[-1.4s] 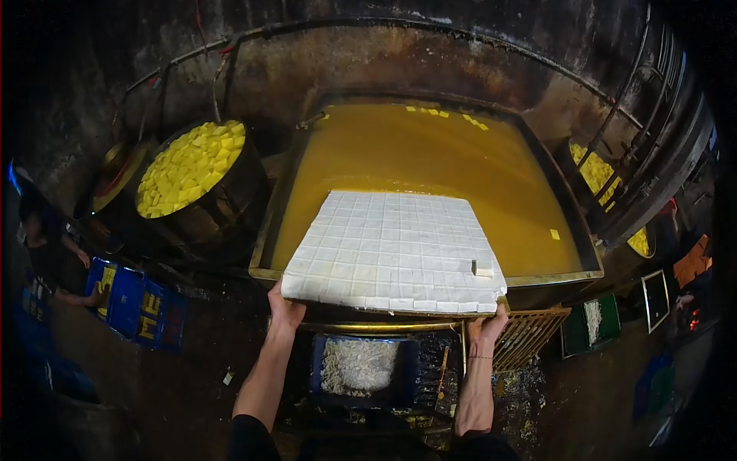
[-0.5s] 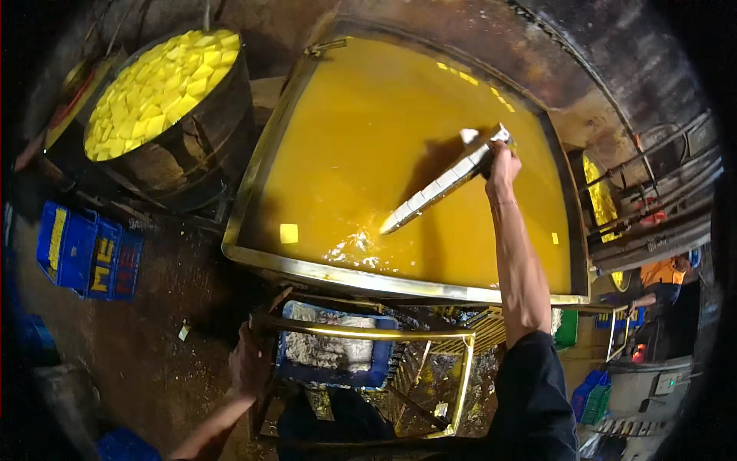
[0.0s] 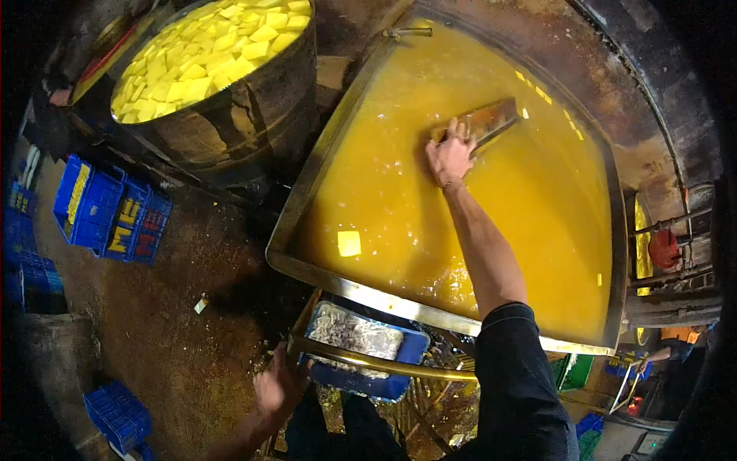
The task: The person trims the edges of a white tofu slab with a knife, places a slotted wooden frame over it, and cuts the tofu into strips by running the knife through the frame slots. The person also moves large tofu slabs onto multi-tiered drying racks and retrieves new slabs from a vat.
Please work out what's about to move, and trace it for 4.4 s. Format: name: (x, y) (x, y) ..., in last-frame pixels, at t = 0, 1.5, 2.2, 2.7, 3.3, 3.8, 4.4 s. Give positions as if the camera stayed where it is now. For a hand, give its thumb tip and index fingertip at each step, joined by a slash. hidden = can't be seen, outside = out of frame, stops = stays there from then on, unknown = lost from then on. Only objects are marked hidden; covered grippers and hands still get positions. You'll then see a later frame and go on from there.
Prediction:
brown wooden board: (478, 129) outside outside outside outside outside outside
left hand: (306, 369)/(280, 344) outside/(360, 456) outside outside outside outside outside
right hand: (432, 143)/(456, 119) outside outside outside outside outside outside

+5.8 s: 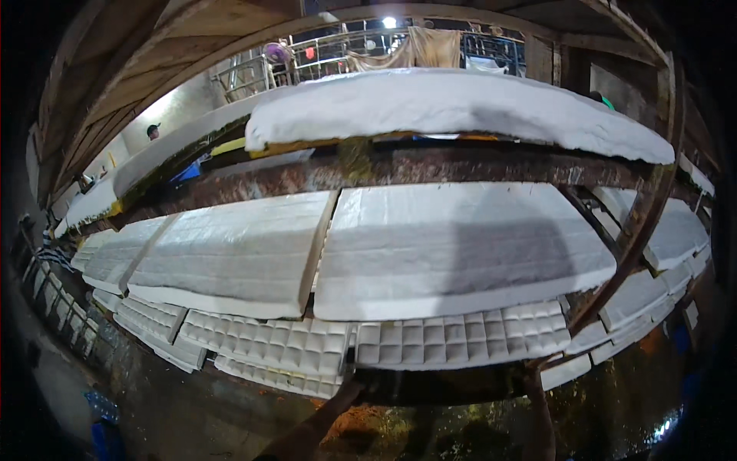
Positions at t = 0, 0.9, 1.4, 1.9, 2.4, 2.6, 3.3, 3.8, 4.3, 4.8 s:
white tofu slab on a board: (461, 248) (461, 248) (451, 269) (447, 313) (448, 318) (434, 362) hidden hidden hidden hidden
left hand: (367, 378)/(368, 373) (379, 436)/(389, 426) (366, 211)/(361, 196) (374, 204)/(364, 200) (348, 210)/(346, 210) (322, 242)/(313, 245) outside unknown
right hand: (511, 373)/(513, 374) (448, 262)/(463, 230) (526, 205)/(540, 193) (545, 198)/(552, 199) (576, 234)/(577, 230) (605, 292)/(615, 289) unknown

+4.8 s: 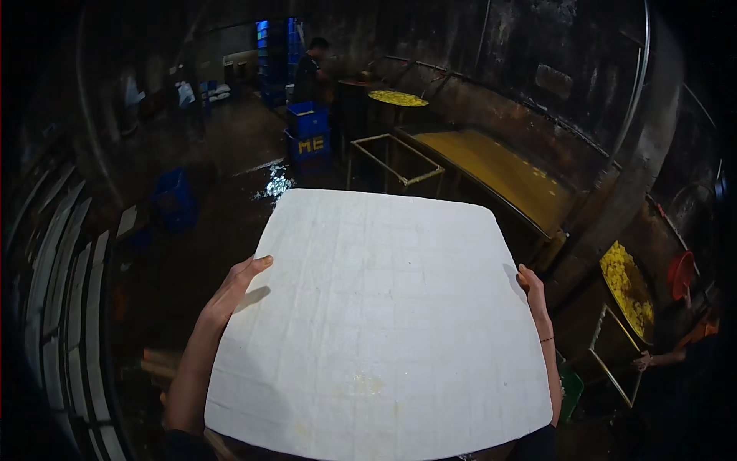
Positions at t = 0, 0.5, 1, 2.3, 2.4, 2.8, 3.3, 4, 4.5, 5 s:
white tofu slab on a board: (380, 323) (373, 206) (385, 179) (396, 161) stops
black-handled knife: hidden hidden hidden hidden hidden (352, 145) (347, 143) (385, 175) (373, 192) (415, 168)
white tofu trimmings: hidden hidden hidden hidden hidden hidden hidden (369, 166) (378, 212) hidden
left hand: (268, 260)/(264, 260) (324, 141)/(321, 147) (358, 136)/(359, 139) (336, 140)/(332, 142) (338, 141)/(335, 142) (340, 145)/(338, 145) (343, 141)/(343, 141) (373, 163)/(371, 164) (370, 205)/(377, 207) (345, 140)/(343, 140)
right hand: (522, 264)/(514, 273) (466, 194)/(459, 199) (441, 172)/(435, 178) (388, 222)/(389, 224) (384, 219)/(387, 221) (349, 147)/(353, 147) (348, 146)/(350, 144) (387, 177)/(388, 174) (375, 194)/(379, 196) (407, 170)/(410, 172)

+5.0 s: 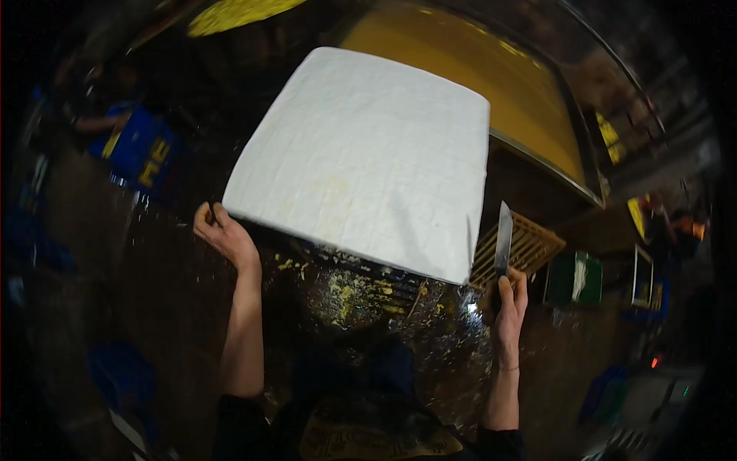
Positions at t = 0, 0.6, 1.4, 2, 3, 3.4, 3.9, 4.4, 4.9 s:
black-handled knife: (503, 254) (467, 118) (465, 151) (444, 267) (310, 303) (298, 176) (286, 69) (282, 82) (238, 177)
white tofu trimmings: hidden hidden (458, 134) (459, 194) (224, 280) hidden hidden hidden hidden
white tofu trimmings: hidden hidden hidden hidden hidden hidden hidden (303, 71) (265, 141)
left hand: (225, 208)/(216, 205) (438, 159)/(442, 137) (464, 131)/(458, 123) (452, 231)/(444, 228) (232, 255)/(242, 260) (247, 214)/(252, 220) (298, 81)/(305, 77) (303, 67)/(309, 68) (268, 135)/(272, 136)
right hand: (499, 276)/(498, 269) (464, 131)/(465, 131) (461, 167)/(466, 160) (437, 291)/(457, 269) (311, 343)/(327, 324) (274, 208)/(293, 196) (275, 80)/(284, 79) (275, 91)/(281, 91) (226, 190)/(233, 182)

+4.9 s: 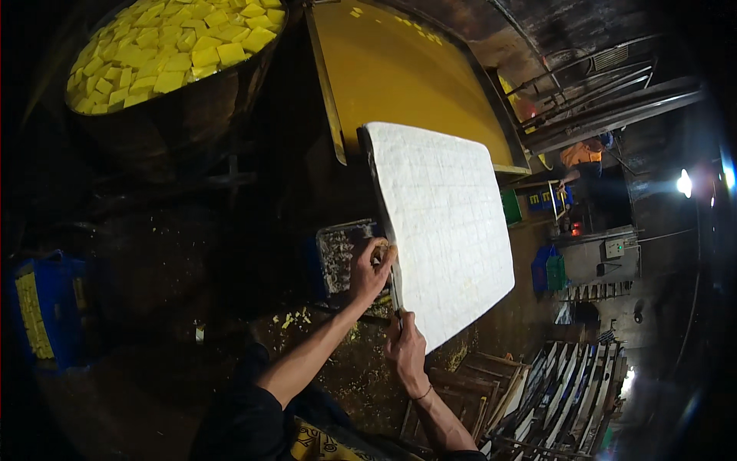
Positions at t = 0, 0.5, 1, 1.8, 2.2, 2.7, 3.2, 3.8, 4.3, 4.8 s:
black-handled knife: (397, 305) (396, 373) (482, 347) (442, 277) (558, 247) (524, 277) (496, 269) (496, 264) (505, 261) (506, 259)
yellow slotted wooden frame: hidden hidden hidden (432, 246) (503, 275) (463, 242) (429, 227) (435, 224) stops
white tofu trimmings: (383, 254) (387, 347) hidden hidden hidden hidden hidden hidden hidden hidden
left hand: (392, 249)/(385, 244) (376, 334)/(389, 339) (338, 325)/(332, 322) (385, 363)/(360, 361) (479, 326)/(471, 317) (444, 296)/(433, 294) (381, 262)/(370, 254) (394, 273)/(384, 263) (402, 352)/(390, 349) (411, 351)/(400, 348)
right hand: (393, 323)/(399, 313) (401, 391)/(404, 384) (477, 365)/(476, 359) (440, 287)/(441, 287) (554, 249)/(547, 253) (518, 288)/(514, 279) (496, 277)/(494, 265) (496, 270)/(491, 261) (498, 271)/(494, 264) (502, 268)/(503, 259)

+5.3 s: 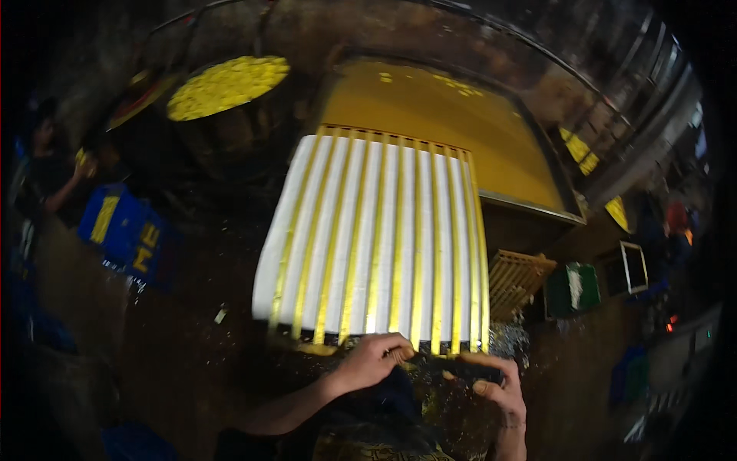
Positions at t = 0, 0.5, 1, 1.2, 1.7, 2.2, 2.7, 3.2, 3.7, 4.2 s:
black-handled knife: (455, 368) (473, 156) (483, 291) (493, 330) (456, 151) (467, 212) (451, 313) (430, 156) (412, 150) (399, 328)
left hand: (412, 356)/(410, 348) (399, 273)/(390, 235) (392, 268)/(385, 230) unknown
right hand: (469, 384)/(459, 361) (467, 153)/(469, 152) (474, 292)/(478, 289) (485, 326)/(487, 324) (448, 155)/(451, 153) (450, 205)/(454, 208) (434, 308)/(439, 305) (417, 165)/(424, 162) (397, 154)/(405, 154) (391, 323)/(399, 324)

